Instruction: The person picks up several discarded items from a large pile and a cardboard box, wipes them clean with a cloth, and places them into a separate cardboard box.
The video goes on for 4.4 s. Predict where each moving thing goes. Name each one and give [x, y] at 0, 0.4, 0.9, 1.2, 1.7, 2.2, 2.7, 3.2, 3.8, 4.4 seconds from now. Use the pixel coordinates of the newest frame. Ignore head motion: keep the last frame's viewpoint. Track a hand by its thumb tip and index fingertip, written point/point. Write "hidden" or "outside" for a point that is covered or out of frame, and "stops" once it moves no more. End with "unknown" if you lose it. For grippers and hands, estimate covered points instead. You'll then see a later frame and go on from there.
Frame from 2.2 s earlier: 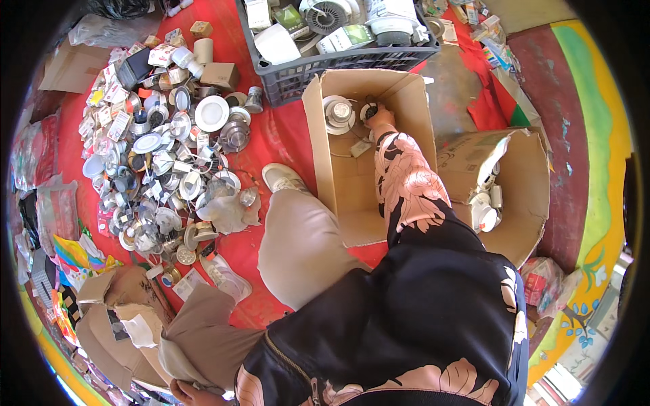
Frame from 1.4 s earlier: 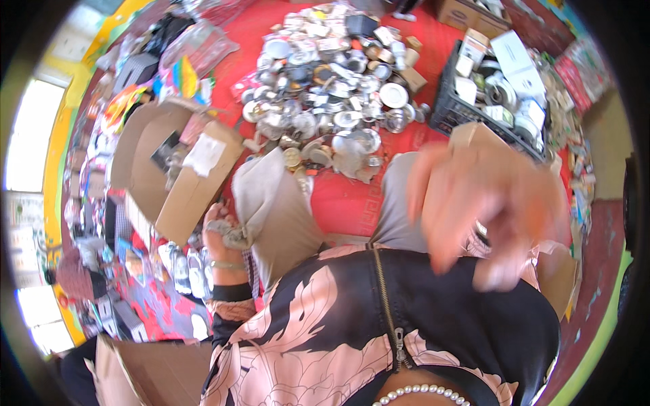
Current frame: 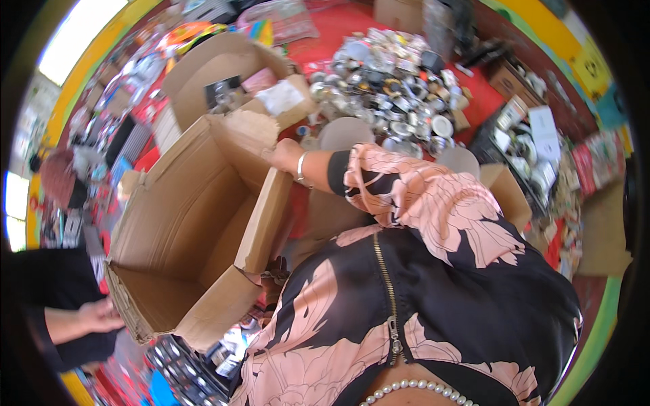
large empty cardboard box: [195, 228] [225, 199] [237, 199] [230, 163] stops
grey wiping cloth: hidden hidden hidden hidden [419, 99] [469, 141] [457, 127] [447, 131] [479, 57] [439, 82]
black downlight with grey back: hidden hidden hidden hidden hidden hidden [373, 82] [368, 62] [418, 62] [432, 99]
left hand: [254, 288]/[252, 284] [113, 288]/[115, 281] [240, 276]/[239, 275] [254, 303]/[252, 302] [430, 104]/[413, 69] [402, 94]/[395, 96] [378, 89]/[364, 79] [365, 61]/[365, 65] [402, 58]/[416, 59] [422, 78]/[432, 85]
right hand: [263, 156]/[276, 159] [294, 157]/[294, 160] [321, 179]/[324, 179] [343, 179]/[344, 176] [431, 129]/[385, 100] [489, 135]/[483, 133] [466, 122]/[453, 123] [460, 122]/[446, 124] [469, 74]/[469, 55] [443, 76]/[443, 70]

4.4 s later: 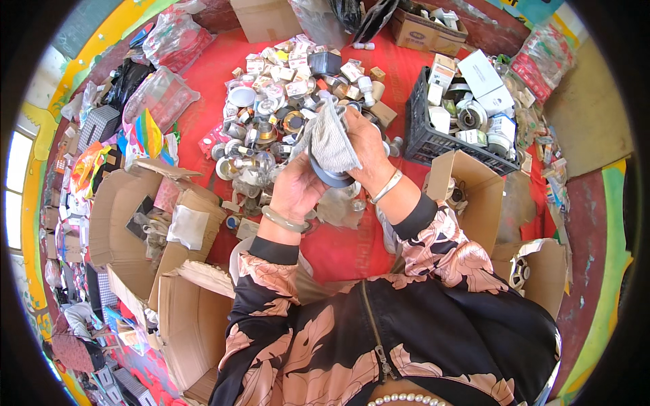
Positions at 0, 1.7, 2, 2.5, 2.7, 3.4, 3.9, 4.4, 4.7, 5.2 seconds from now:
grey wiping cloth: [330, 137] [356, 148] [347, 148] [391, 107] [352, 154] [360, 122] [358, 119] [309, 143] [305, 166] [310, 162]
black downlight with grey back: [331, 165] [328, 128] [318, 132] [315, 142] [326, 154] [318, 141] [322, 149] hidden hidden hidden
left hand: [305, 147]/[323, 140] [330, 152]/[316, 128] [321, 150]/[310, 128] [323, 159]/[311, 130] [333, 172]/[324, 131] [297, 137]/[307, 126] [296, 142]/[305, 130] [291, 141]/[304, 131] [286, 151]/[297, 139] [289, 148]/[297, 136]
right hand: [330, 126]/[327, 114] [357, 116]/[346, 111] [350, 121]/[347, 119] [397, 97]/[394, 78] [346, 135]/[342, 128] [370, 114]/[361, 96] [387, 105]/[376, 97] [321, 152]/[312, 127] [312, 168]/[298, 152] [317, 158]/[311, 151]

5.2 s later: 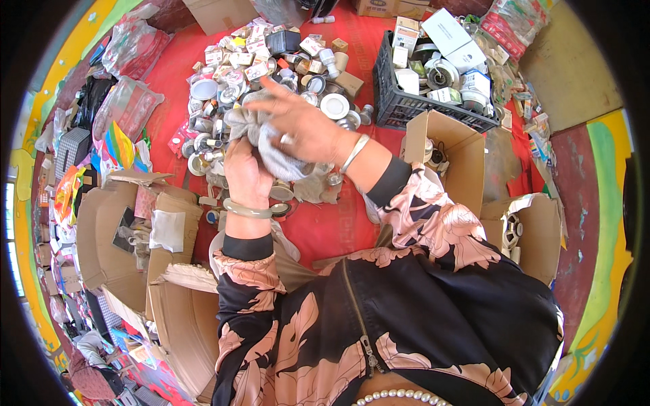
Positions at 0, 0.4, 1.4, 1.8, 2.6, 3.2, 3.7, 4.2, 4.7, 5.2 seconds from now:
grey wiping cloth: [269, 140] [372, 51] [312, 129] [295, 135] [316, 100] [319, 132] [318, 135] [249, 105] [314, 121] [345, 128]
black downlight with grey back: hidden [251, 113] [277, 144] [257, 126] [250, 118] [277, 130] [240, 125] [225, 133] [134, 309] [239, 298]
left hand: [248, 130]/[255, 117] [231, 129]/[234, 110] [253, 129]/[262, 115] [232, 123]/[234, 109] [217, 119]/[231, 106] [247, 123]/[256, 100] [220, 128]/[226, 113] [220, 136]/[234, 117] [129, 324]/[120, 313] [224, 301]/[226, 296]
right hand: [275, 135]/[268, 129] [393, 45]/[375, 34] [305, 116]/[285, 104] [287, 112]/[277, 108] [322, 78]/[309, 79] [304, 102]/[295, 92] [320, 109]/[310, 98] [261, 158]/[243, 134] [323, 101]/[312, 89] [356, 107]/[348, 99]

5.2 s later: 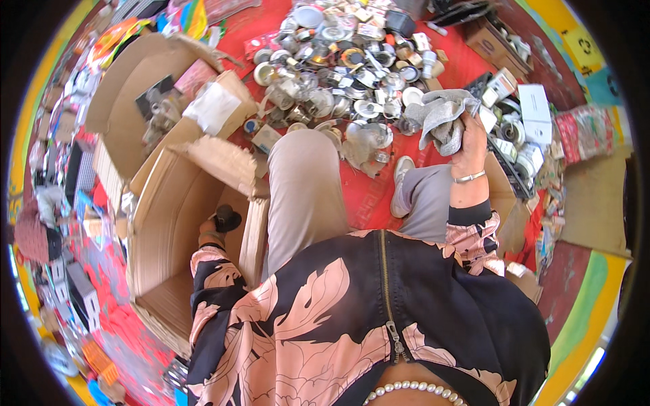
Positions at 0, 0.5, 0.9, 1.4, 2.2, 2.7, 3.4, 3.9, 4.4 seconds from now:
grey wiping cloth: [443, 117] [453, 119] [457, 125] [447, 132] [447, 131] [470, 84] [434, 76] [420, 75] [473, 72]
black downlight with silver ribbed heatsink: hidden hidden hidden hidden [341, 87] [411, 44] [422, 56] [411, 46] [391, 39]
left hand: [210, 213]/[215, 210] [172, 197]/[172, 198] [263, 18]/[258, 14] [317, 108]/[307, 100] [331, 88]/[333, 80] [395, 34]/[402, 26] [425, 71]/[417, 30] [398, 51]/[410, 52] [383, 43]/[386, 31]
right hand: [462, 107]/[458, 98] [478, 114]/[470, 105] [481, 121]/[472, 108] [470, 125]/[453, 111] [467, 121]/[455, 113] [489, 86]/[475, 72] [446, 60]/[439, 50] [435, 67]/[432, 60] [496, 73]/[492, 64]

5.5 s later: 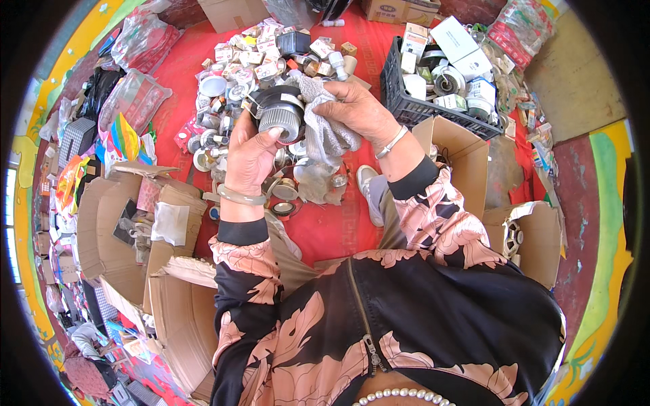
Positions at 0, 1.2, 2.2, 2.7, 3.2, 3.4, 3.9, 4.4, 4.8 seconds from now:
grey wiping cloth: [323, 127] [342, 89] [339, 135] [341, 143] [307, 130] [296, 136] [315, 125] [303, 129] [325, 144]
black downlight with silver ribbed heatsink: [278, 115] [297, 118] [309, 143] [302, 142] [286, 122] [273, 124] [285, 107] [268, 104] [296, 110]
left hand: [279, 130]/[273, 95] [303, 140]/[291, 113] [315, 169]/[309, 137] [316, 170]/[315, 135] [303, 140]/[291, 111] [298, 134]/[289, 114] [267, 117]/[276, 103] [265, 111]/[265, 97] [313, 122]/[287, 87]
right hand: [313, 109]/[307, 105] [342, 87]/[338, 84] [328, 128]/[315, 120] [322, 125]/[326, 118] [318, 118]/[312, 95] [295, 127]/[298, 109] [335, 75]/[309, 81] [300, 93]/[292, 95] [322, 82]/[314, 92]

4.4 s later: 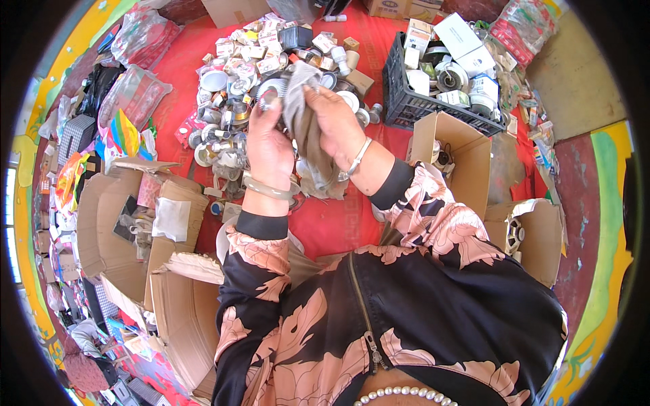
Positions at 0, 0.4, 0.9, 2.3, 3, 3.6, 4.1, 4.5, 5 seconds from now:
grey wiping cloth: [308, 122] [330, 137] [348, 75] [380, 145] [395, 165] [395, 151] [396, 139] [389, 145] [385, 99]
black downlight with silver ribbed heatsink: [272, 97] [301, 103] [264, 100] [228, 308] hidden hidden hidden hidden hidden
white-rimmed downlight with yellow tag: hidden hidden hidden [286, 186] [286, 186] [286, 186] [286, 186] [287, 186] [291, 106]
left hand: [270, 104]/[268, 90] [318, 115]/[291, 80] [241, 103]/[263, 83] [220, 304]/[229, 296] [205, 319]/[213, 319] [241, 142]/[240, 137] [262, 183]/[276, 187] [269, 183]/[276, 183] [277, 124]/[281, 117]
right hand: [305, 86]/[296, 88] [326, 75]/[318, 86] [372, 47]/[350, 45] [392, 81]/[378, 81] [408, 82]/[389, 74] [409, 87]/[390, 82] [406, 97]/[392, 98] [397, 96]/[380, 102] [414, 66]/[393, 57]

